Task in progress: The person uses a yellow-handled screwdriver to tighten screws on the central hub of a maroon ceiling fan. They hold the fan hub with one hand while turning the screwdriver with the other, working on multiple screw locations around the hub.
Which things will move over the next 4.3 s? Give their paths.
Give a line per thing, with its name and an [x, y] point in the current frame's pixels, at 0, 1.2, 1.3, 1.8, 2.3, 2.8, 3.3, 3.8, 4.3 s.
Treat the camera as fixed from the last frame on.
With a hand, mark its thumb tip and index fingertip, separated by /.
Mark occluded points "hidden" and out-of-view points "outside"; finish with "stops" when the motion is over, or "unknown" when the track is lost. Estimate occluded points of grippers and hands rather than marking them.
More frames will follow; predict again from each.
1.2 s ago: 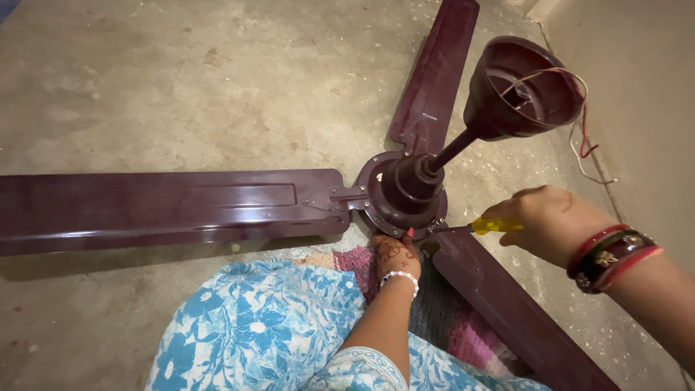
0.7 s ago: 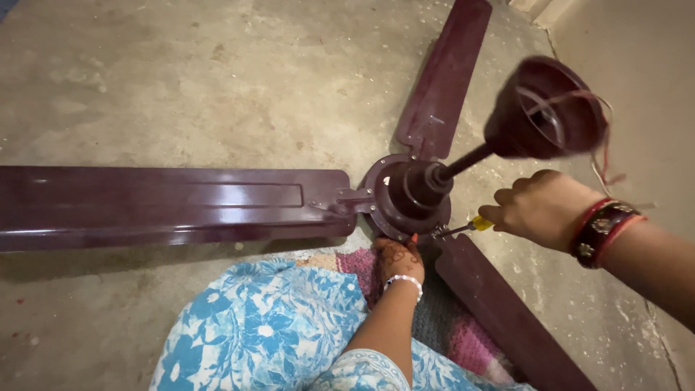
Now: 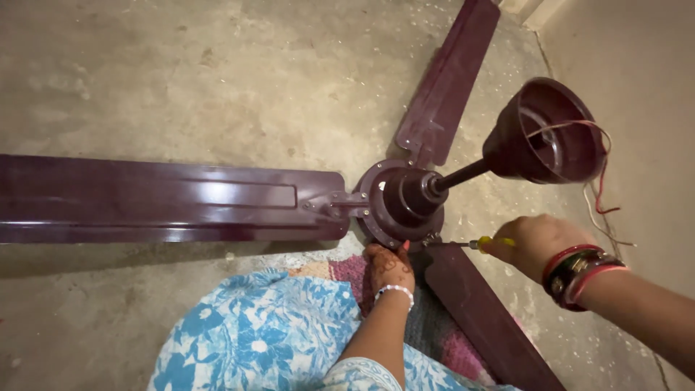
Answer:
yellow-handled screwdriver: [482, 244] [500, 274] [498, 273] [485, 257] [474, 256] [473, 253] [472, 255] [480, 276] [492, 276]
right hand: [485, 246]/[504, 250] [502, 292]/[496, 265] [499, 292]/[495, 267] [499, 261]/[484, 249] [483, 264]/[478, 259] [466, 259]/[468, 254] [469, 261]/[472, 260] [475, 266]/[476, 283] [500, 291]/[489, 266]

